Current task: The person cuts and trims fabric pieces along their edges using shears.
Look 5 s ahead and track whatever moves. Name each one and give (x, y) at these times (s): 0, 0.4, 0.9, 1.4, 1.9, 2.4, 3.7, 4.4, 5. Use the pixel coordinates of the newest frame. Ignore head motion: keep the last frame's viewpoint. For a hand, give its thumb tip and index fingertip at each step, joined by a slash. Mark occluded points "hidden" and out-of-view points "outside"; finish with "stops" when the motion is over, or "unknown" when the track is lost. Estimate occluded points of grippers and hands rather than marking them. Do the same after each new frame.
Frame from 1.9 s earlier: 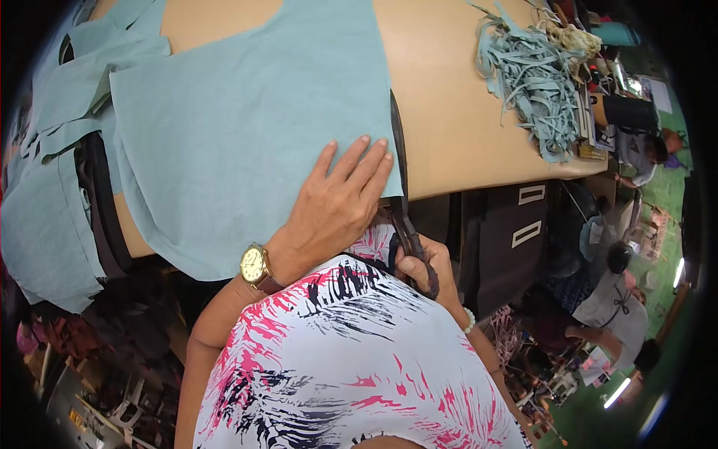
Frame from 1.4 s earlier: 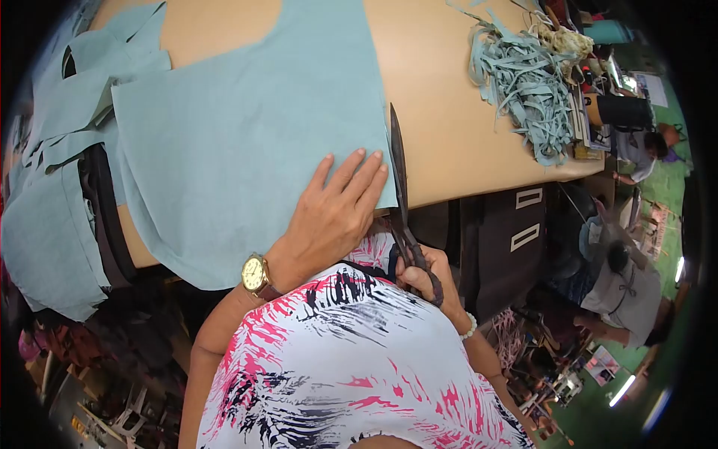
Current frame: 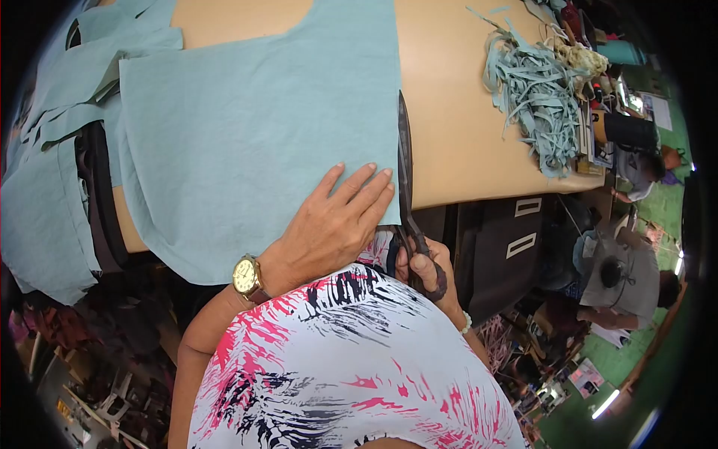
large dark metal shears: (406, 210) (405, 211) (406, 213) (404, 194) (403, 196) (407, 178) (420, 194) (425, 181) (424, 177)
light teal L-shaped fabric panel: (275, 146) (275, 145) (275, 144) (272, 142) (276, 144) (278, 144) (337, 132) (297, 133) (295, 136)
right hand: (414, 256)/(403, 264) (406, 255)/(404, 265) (400, 259)/(402, 267) (408, 236)/(398, 250) (393, 237)/(391, 251) (403, 219)/(392, 236) (401, 227)/(390, 229) (443, 229)/(419, 244) (444, 225)/(416, 239)

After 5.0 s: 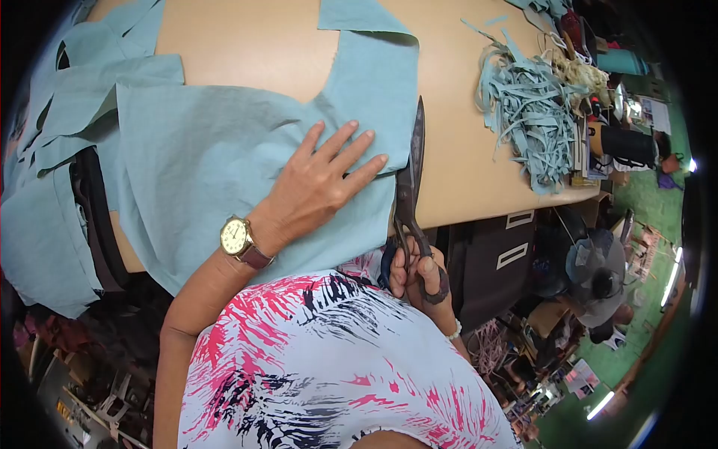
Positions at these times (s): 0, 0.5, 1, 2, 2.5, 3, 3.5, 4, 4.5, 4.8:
light teal L-shaped fabric panel: (280, 168) (278, 170) (279, 170) (273, 182) (272, 183) (271, 184) (271, 186) (270, 187) (283, 197) (291, 187)
left hand: (351, 179)/(380, 155) (349, 182)/(377, 159) (352, 181)/(375, 158) (348, 206)/(373, 185) unknown
right hand: (424, 258)/(399, 267) (416, 260)/(399, 268) (395, 259)/(394, 272) (421, 247)/(394, 254) (411, 245)/(396, 258) (403, 248)/(396, 265) (414, 240)/(401, 258) (402, 242)/(398, 263) (400, 246)/(400, 266) (407, 243)/(403, 269)

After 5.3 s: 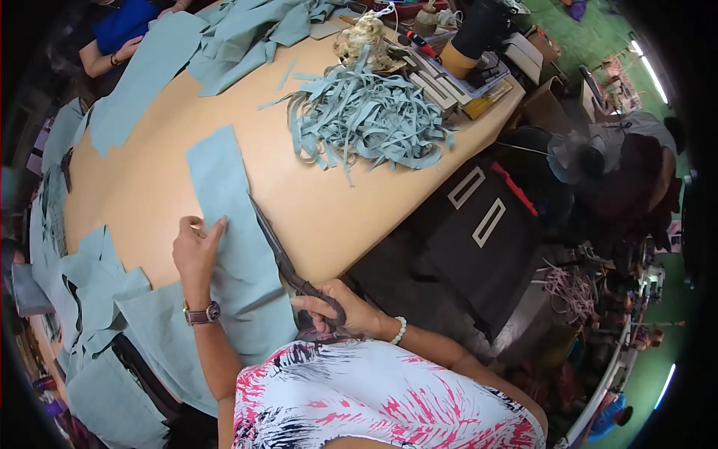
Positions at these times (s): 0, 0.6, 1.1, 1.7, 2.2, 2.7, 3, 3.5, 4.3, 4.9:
light teal L-shaped fabric panel: (233, 297) (217, 305) (212, 314) (215, 318) (217, 322) (220, 322) (221, 322) (223, 327) (228, 333) (229, 329)
left hand: (214, 223)/(203, 233) (184, 208)/(178, 172) (208, 228)/(183, 185) unknown
right hand: (296, 301)/(310, 317) (304, 305)/(317, 306) (313, 320)/(324, 319) (317, 325)/(315, 311) (317, 325)/(324, 316) (316, 324)/(327, 319) (311, 324)/(324, 319) (326, 336)/(320, 315) (322, 327)/(318, 311) (327, 328)/(314, 308)

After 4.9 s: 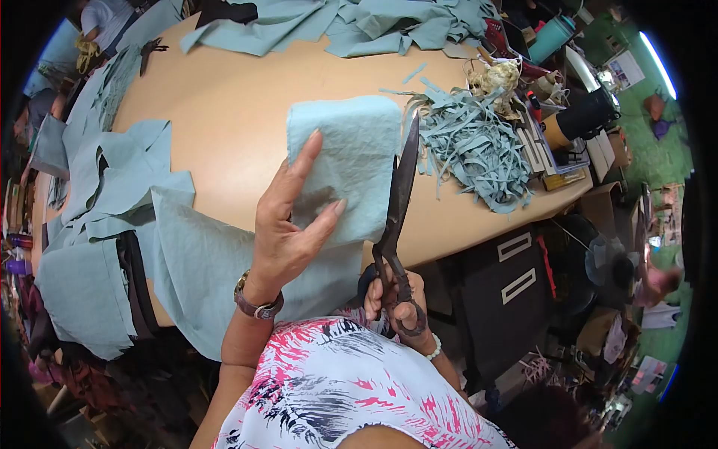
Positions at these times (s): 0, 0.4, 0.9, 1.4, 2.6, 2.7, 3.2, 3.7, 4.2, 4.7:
large dark metal shears: (389, 239) (386, 243) (382, 249) (386, 245) (381, 242) (380, 242) (372, 242) (359, 253) (352, 254) (354, 250)
light teal L-shaped fabric panel: (298, 280) (297, 282) (297, 282) (296, 286) (291, 278) (289, 277) (280, 273) (275, 274) stops
right hand: (400, 315)/(378, 293) (398, 318)/(375, 295) (392, 326)/(376, 307) (400, 323)/(379, 301) (377, 308)/(374, 299) (373, 303)/(373, 301) (357, 298)/(369, 300) (349, 302)/(362, 308) (366, 321)/(357, 311) (374, 319)/(358, 305)

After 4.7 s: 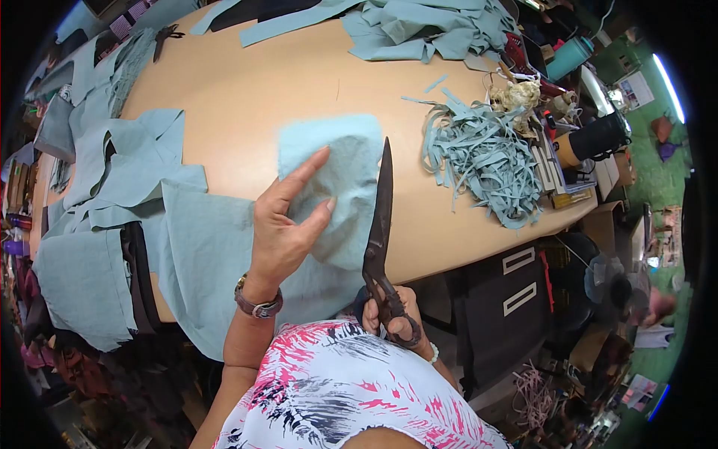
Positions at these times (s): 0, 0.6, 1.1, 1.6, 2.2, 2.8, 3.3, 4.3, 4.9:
large dark metal shears: (375, 259) (384, 244) (386, 243) (383, 244) (378, 243) (373, 247) (382, 240) (389, 231) (409, 144)
light teal L-shaped fabric panel: (294, 281) (298, 283) (301, 284) (299, 281) (298, 276) (294, 282) (295, 282) (297, 283) (254, 255)
left hand: (328, 203)/(323, 150) (333, 214)/(332, 157) (336, 214)/(335, 157) (337, 212)/(335, 157) (336, 212)/(336, 161) (331, 217)/(331, 163) (332, 222)/(331, 163) (335, 225)/(335, 165) (287, 196)/(270, 156)
right hand: (393, 329)/(374, 314) (398, 318)/(377, 303) (392, 312)/(377, 303) (374, 300)/(373, 304) (369, 290)/(371, 297) (373, 300)/(367, 302) (382, 298)/(372, 298) (380, 278)/(378, 289) (403, 176)/(429, 183)

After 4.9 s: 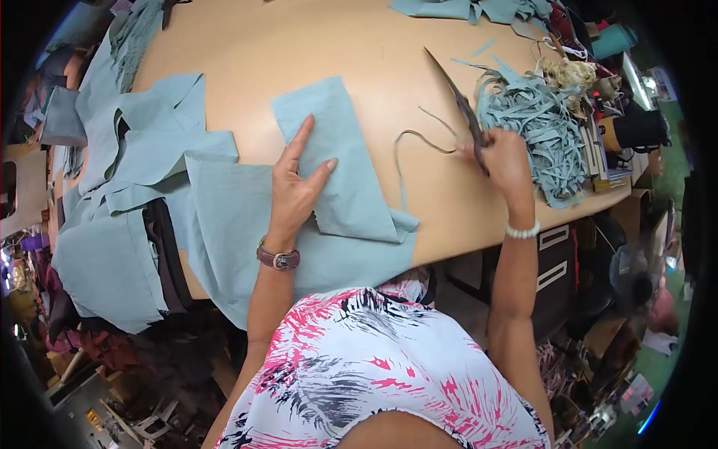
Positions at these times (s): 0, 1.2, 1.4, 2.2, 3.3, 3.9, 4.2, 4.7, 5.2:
large dark metal shears: (467, 112) (402, 44) (402, 44) (402, 44) (418, 234) (395, 254) (390, 253) (386, 260) (385, 266)
light teal L-shaped fabric panel: (297, 230) (282, 231) (284, 230) (270, 222) (278, 229) stops
left hand: (333, 164)/(313, 119) (326, 165)/(318, 124) (325, 165)/(312, 123) (338, 184)/(316, 142) (351, 213)/(359, 192) (364, 217)/(374, 197) (362, 222)/(374, 201) (362, 225)/(372, 203) (362, 227)/(372, 206)
right hand: (459, 146)/(484, 155) (553, 29)/(555, 15) (412, 77)/(417, 56) (388, 227)/(386, 209) (428, 291)/(443, 286) (402, 310)/(414, 311) (402, 303)/(408, 309) (392, 304)/(400, 310) (385, 307)/(395, 313)

